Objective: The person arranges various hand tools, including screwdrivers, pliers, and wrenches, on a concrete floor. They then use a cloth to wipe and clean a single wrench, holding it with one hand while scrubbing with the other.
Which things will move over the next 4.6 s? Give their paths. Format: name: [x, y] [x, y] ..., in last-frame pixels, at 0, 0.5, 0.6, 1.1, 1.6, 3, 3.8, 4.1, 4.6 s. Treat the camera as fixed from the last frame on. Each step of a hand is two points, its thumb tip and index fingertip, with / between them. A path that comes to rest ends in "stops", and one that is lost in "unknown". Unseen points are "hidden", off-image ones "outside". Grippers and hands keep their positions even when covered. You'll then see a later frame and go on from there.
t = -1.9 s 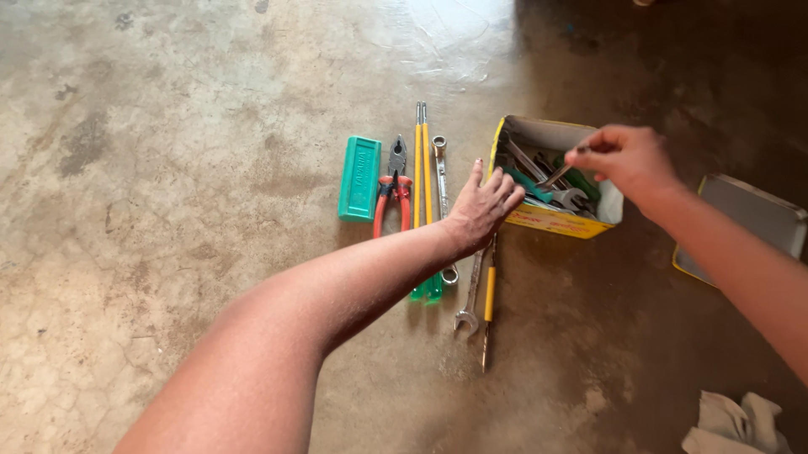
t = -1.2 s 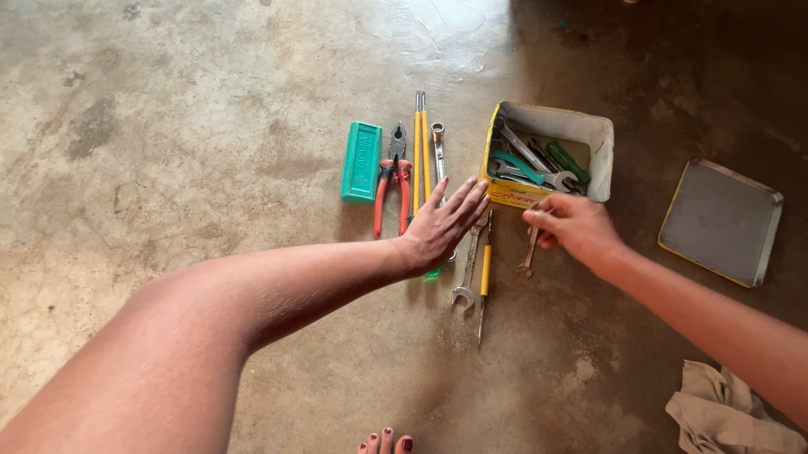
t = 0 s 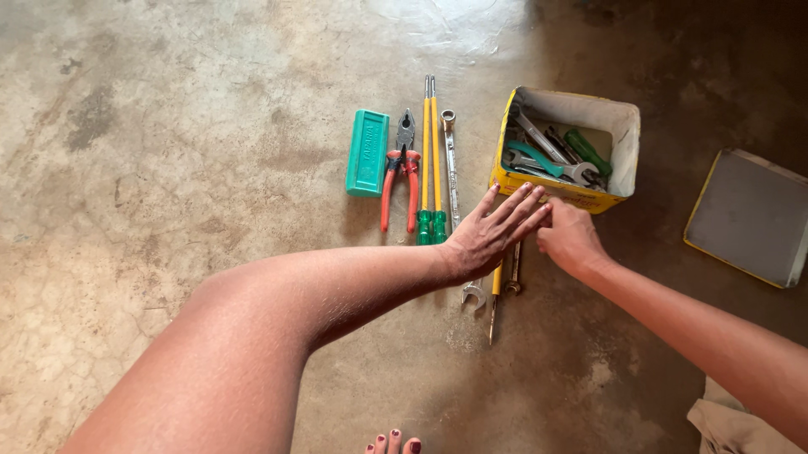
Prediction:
long silver ring spanner: [539, 139] [539, 139] [539, 139] [539, 139] [533, 131] [573, 189] [534, 271] [536, 270] [532, 275]
left hand: [510, 238]/[548, 201] [506, 198]/[547, 148] [509, 186]/[541, 134] [498, 173]/[524, 132] [497, 182]/[524, 137] [496, 235]/[521, 189] [494, 252]/[524, 206] [493, 249]/[521, 204] [498, 218]/[528, 175]
right hand: [542, 232]/[547, 216] [557, 177]/[565, 171] [562, 161]/[571, 158] [556, 153]/[562, 147] [550, 149]/[555, 143] [572, 177]/[571, 185] [535, 260]/[538, 239] [544, 257]/[544, 243] [562, 193]/[578, 198]

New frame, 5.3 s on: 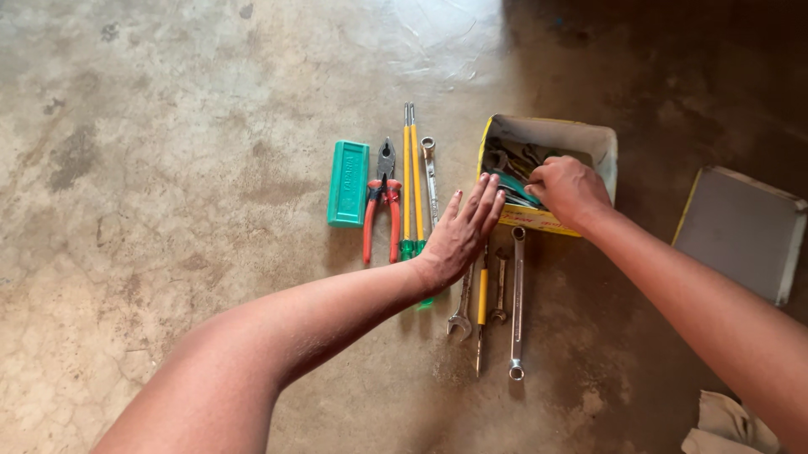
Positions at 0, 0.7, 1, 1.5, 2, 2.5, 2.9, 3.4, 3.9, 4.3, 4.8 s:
teal-handled needle-nose pliers: [521, 190] [542, 178] [559, 173] [590, 170] [605, 155] [582, 233] [560, 311] [564, 325] [559, 312] [547, 304] [544, 300]
left hand: [478, 231]/[499, 186] [480, 238]/[500, 187] [491, 235]/[519, 187] [510, 233]/[571, 184] [593, 226]/[649, 117] [608, 245]/[601, 156] [605, 296]/[598, 224] [543, 273]/[550, 210] [484, 265]/[487, 234] [475, 265]/[471, 259] [476, 269]/[478, 248]
right hand: [529, 189]/[532, 183] [538, 184]/[562, 172] [556, 173]/[579, 154] [597, 156]/[610, 163] [613, 142]/[599, 154] [588, 243]/[579, 225] [567, 306]/[541, 290] [551, 319]/[551, 300] [540, 324]/[573, 304] [528, 315]/[560, 291] [539, 296]/[563, 283]

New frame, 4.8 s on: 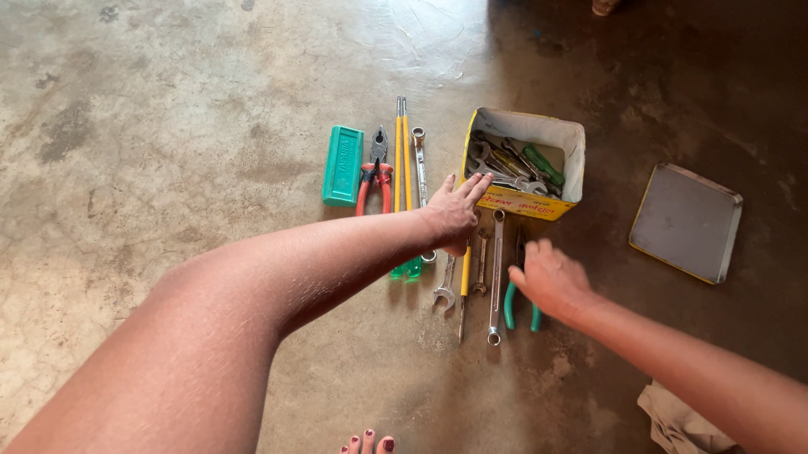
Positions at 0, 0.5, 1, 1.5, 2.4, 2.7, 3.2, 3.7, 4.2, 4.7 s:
short silver open-end wrench: hidden hidden [497, 179] [501, 175] [566, 274] [532, 271] stops
left hand: [456, 245]/[458, 227] [463, 229]/[463, 217] [460, 216]/[480, 196] [456, 231]/[475, 214] [460, 231]/[466, 207] [464, 222]/[464, 202] [457, 218]/[460, 201] stops
right hand: [513, 271]/[534, 259] [524, 178]/[529, 179] [514, 177]/[513, 163] [511, 173]/[513, 167] [578, 296]/[578, 299] [538, 290]/[541, 295] [536, 296]/[549, 301] [535, 175]/[551, 183] [501, 179]/[509, 170] [511, 173]/[519, 164]

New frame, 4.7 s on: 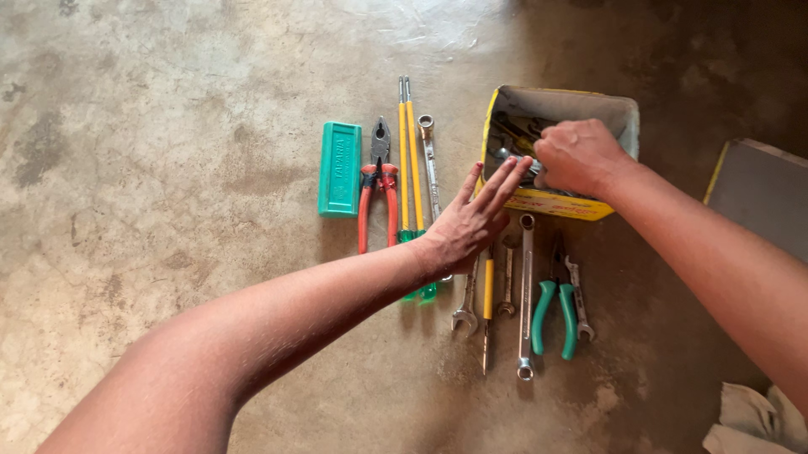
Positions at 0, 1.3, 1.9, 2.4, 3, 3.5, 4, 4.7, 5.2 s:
medium wide-jawed open-end wrench: [533, 166] [604, 300] [594, 293] stops
tiny silver open-end wrench: hidden hidden hidden hidden hidden hidden [548, 172] [648, 278] [640, 297]
left hand: [481, 236]/[487, 221] [474, 259]/[485, 244] [488, 259]/[505, 238] [505, 226]/[530, 183] [512, 189]/[517, 162] [525, 198]/[519, 177] [534, 163]/[536, 164] [570, 287]/[557, 255] [540, 296]/[532, 260]
right hand: [545, 174]/[554, 163] [615, 285]/[623, 310] [589, 272]/[616, 299] [578, 179]/[585, 191] [541, 155]/[542, 156] [535, 164]/[537, 156] [554, 153]/[546, 159] [656, 260]/[640, 255] [656, 280]/[641, 273]

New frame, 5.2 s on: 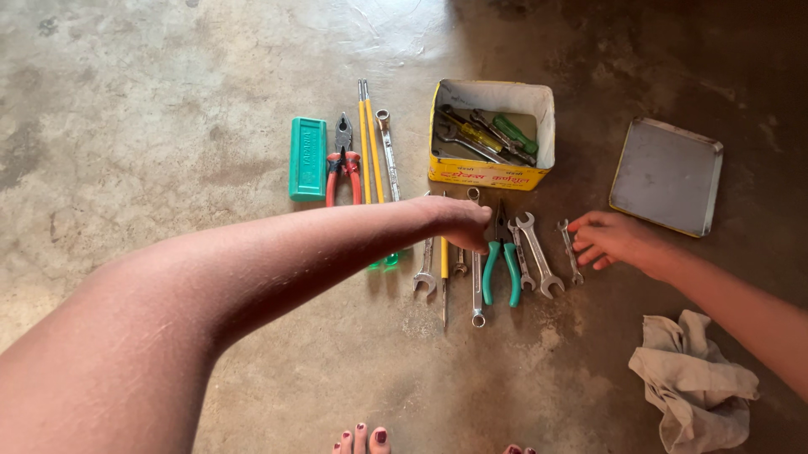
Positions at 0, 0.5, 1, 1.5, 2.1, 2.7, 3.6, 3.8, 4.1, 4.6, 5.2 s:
tiny silver open-end wrench: [571, 251] [548, 246] [555, 247] [543, 239] stops
slim silver open-end wrench: hidden hidden hidden hidden hidden hidden [500, 143] [532, 171] [551, 219] [576, 239] [564, 246]
left hand: [485, 252]/[478, 225] [481, 251]/[473, 229] [469, 246]/[463, 233] [466, 135]/[461, 130] [470, 151]/[460, 158] [466, 150]/[457, 157] [506, 113]/[478, 130] [538, 126]/[507, 142] [545, 183]/[510, 171] [492, 242]/[480, 208] [536, 272]/[530, 225]
right hand: [580, 233]/[571, 232] [571, 227]/[563, 226] [557, 262]/[566, 244] [530, 142]/[540, 143] [478, 144]/[473, 145] [476, 145]/[473, 148] [506, 141]/[497, 131] [531, 164]/[522, 159] [578, 212]/[566, 211] [600, 256]/[591, 248] [565, 255]/[567, 242]

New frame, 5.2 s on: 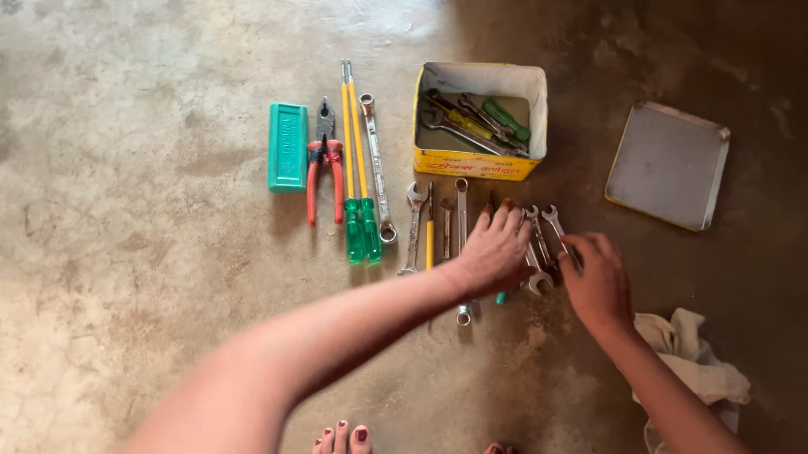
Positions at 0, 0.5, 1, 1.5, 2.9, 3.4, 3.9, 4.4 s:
slim silver open-end wrench: [564, 240] [562, 231] [566, 230] [558, 234] hidden [554, 226] stops
large silver open-end wrench: [467, 136] [467, 136] [467, 136] [467, 136] hidden [545, 81] [586, 233] [572, 227]
left hand: [531, 271]/[526, 220] [535, 281]/[528, 208] [529, 279]/[533, 206] [538, 262]/[534, 194] [465, 118]/[450, 138] [456, 121]/[446, 139] stops
right hand: [563, 253]/[566, 239] [544, 250]/[553, 238] [557, 245]/[554, 233] [564, 226]/[558, 205] [467, 114]/[472, 104] [552, 92]/[550, 85] [587, 234]/[585, 231] [577, 222]/[577, 218]

